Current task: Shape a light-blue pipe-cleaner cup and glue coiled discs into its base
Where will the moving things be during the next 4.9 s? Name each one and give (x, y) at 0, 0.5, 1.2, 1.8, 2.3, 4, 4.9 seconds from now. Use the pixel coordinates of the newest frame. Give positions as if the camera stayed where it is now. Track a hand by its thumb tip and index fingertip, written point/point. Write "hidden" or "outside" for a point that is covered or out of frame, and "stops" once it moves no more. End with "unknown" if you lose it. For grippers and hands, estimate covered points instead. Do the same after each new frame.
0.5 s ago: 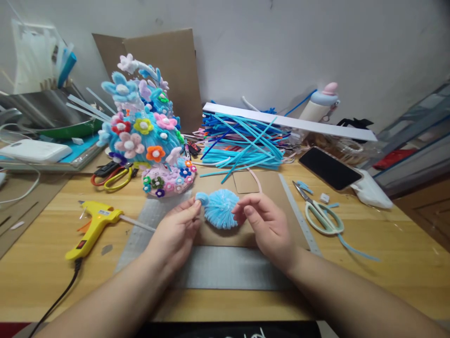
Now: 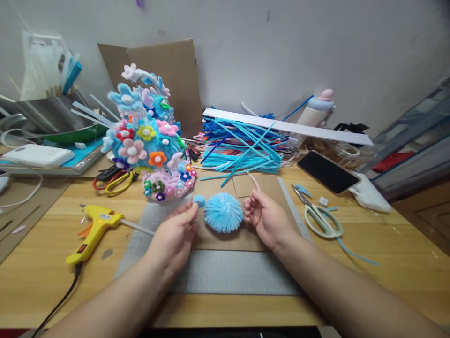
light-blue coiled pipe-cleaner disc: (199, 201) (200, 201) (229, 246) (233, 253) (237, 269) (238, 293) (238, 291)
left hand: (198, 205)/(198, 203) (199, 205)/(198, 203) (212, 241)/(224, 247) (216, 247)/(228, 256) (221, 261)/(231, 272) unknown
right hand: (251, 189)/(253, 202) (250, 190)/(251, 202) (241, 249)/(236, 251) (245, 256)/(235, 259) (252, 271)/(237, 266) (250, 296)/(239, 284) (257, 243)/(249, 238)

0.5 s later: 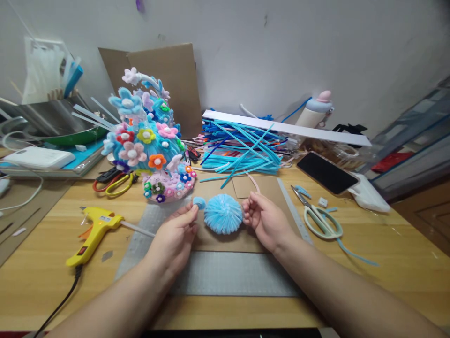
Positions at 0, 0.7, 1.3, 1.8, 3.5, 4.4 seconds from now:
light-blue coiled pipe-cleaner disc: (200, 203) (228, 248) (232, 254) (236, 271) (237, 294) (237, 293)
left hand: (199, 206)/(197, 205) (212, 242)/(224, 249) (215, 248)/(227, 257) (221, 263)/(231, 273) unknown
right hand: (250, 191)/(251, 203) (241, 251)/(235, 252) (244, 258)/(234, 260) (251, 272)/(236, 268) (249, 297)/(238, 286) (256, 244)/(248, 240)

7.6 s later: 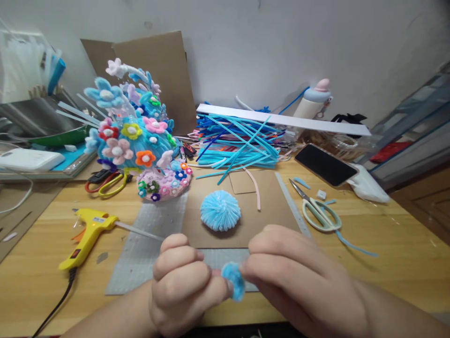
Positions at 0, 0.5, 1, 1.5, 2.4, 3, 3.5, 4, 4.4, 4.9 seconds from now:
light-blue coiled pipe-cleaner disc: (233, 281) (233, 281) (230, 281) (232, 288) (226, 282) (229, 277) (222, 239) (217, 225) (217, 224) (222, 230)
short light-blue pipe-cleaner piece: hidden (257, 263) (251, 284) (249, 278) (284, 205) (292, 189) stops
left hand: (216, 267)/(222, 281) (216, 268)/(224, 282) (215, 266)/(219, 283) (214, 273)/(217, 289) (214, 274)/(216, 283) (213, 262)/(217, 270) (225, 243)/(220, 243) (220, 222)/(210, 237) (221, 225)/(210, 237) (227, 227)/(217, 251)
right hand: (257, 276)/(238, 276) (247, 259)/(244, 267) (251, 279)/(243, 290) (243, 278)/(242, 290) (283, 177)/(282, 176) (251, 280)/(231, 276) (226, 244)/(231, 245) (227, 212)/(227, 226) (218, 229)/(226, 243) (222, 224)/(229, 239)

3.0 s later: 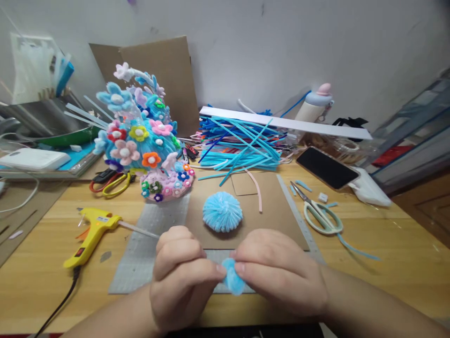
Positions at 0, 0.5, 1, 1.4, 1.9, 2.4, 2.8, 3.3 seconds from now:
light-blue coiled pipe-cleaner disc: (233, 276) (225, 240) (220, 226) (220, 225) (225, 230) (224, 231) (220, 227) (219, 225)
left hand: (218, 262)/(222, 269) (228, 243)/(224, 243) (223, 222)/(213, 238) (224, 225)/(213, 238) (230, 227)/(220, 251) (229, 231)/(232, 260) (229, 233)/(225, 220) (227, 224)/(216, 233)
right hand: (254, 279)/(235, 275) (230, 244)/(234, 245) (230, 213)/(230, 227) (221, 230)/(228, 243) (225, 224)/(231, 239) (225, 232)/(231, 251) (224, 221)/(226, 239) (223, 227)/(227, 229)

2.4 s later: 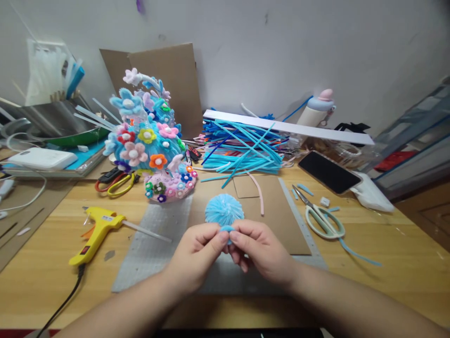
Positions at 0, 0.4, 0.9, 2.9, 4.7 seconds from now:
yellow hot glue gun: (100, 230) (100, 230) (100, 230) (155, 290) (173, 289)
left hand: (233, 232)/(235, 261) (232, 234)/(228, 221) (230, 225)/(219, 234) (161, 282)/(185, 276) (177, 294)/(183, 284)
right hand: (228, 233)/(234, 252) (227, 223)/(228, 241) (226, 228)/(230, 230) (231, 229)/(235, 233) (230, 238)/(238, 243)

